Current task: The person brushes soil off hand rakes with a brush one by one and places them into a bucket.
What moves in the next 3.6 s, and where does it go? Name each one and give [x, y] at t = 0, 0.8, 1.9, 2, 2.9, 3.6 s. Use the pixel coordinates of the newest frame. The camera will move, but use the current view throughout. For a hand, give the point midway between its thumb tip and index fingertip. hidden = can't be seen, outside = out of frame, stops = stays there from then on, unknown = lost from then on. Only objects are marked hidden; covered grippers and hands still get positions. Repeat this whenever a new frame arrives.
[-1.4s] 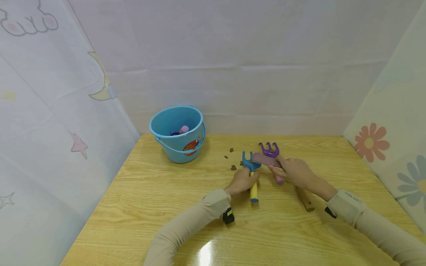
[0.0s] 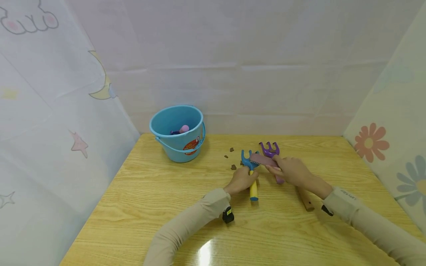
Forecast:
blue hand rake with yellow handle: [252, 172] [251, 172] [242, 167] [241, 166] [231, 148] [216, 130]
left hand: [259, 176] [258, 177] [247, 170] [246, 168] [238, 152] [222, 134]

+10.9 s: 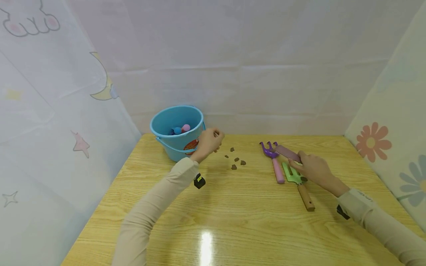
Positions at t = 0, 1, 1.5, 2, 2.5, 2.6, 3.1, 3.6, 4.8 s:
left hand: [228, 136] [242, 149] [251, 155] [258, 159] [266, 164] [267, 164] [275, 166] [282, 172] [281, 172]

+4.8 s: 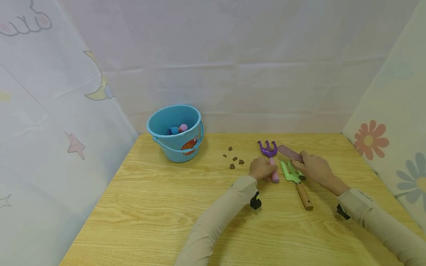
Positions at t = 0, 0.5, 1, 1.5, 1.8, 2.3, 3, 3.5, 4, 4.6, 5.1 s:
purple hand rake with pink handle: [272, 160] [266, 159] [264, 159] [262, 161] [260, 161] [258, 160] [254, 160] [250, 159] [246, 161] [241, 164] [234, 168]
mauve cleaning brush: [296, 157] [295, 156] [295, 157] [293, 158] [292, 158] [291, 159] [286, 159] [282, 160] [278, 160] [274, 160] [269, 160]
left hand: [279, 171] [277, 168] [274, 166] [270, 166] [268, 166] [266, 166] [261, 166] [258, 167] [253, 169] [246, 172] [240, 176]
right hand: [303, 164] [301, 164] [302, 164] [300, 165] [299, 165] [296, 165] [291, 165] [288, 166] [283, 166] [279, 167] [275, 165]

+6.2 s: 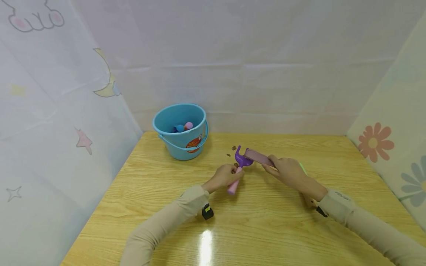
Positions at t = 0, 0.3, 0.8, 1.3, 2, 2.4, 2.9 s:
purple hand rake with pink handle: [239, 169] [239, 170] [239, 171] [234, 168] [228, 155] [224, 150] [218, 139]
left hand: [246, 177] [246, 177] [245, 178] [239, 176] [233, 163] [230, 158] [222, 146]

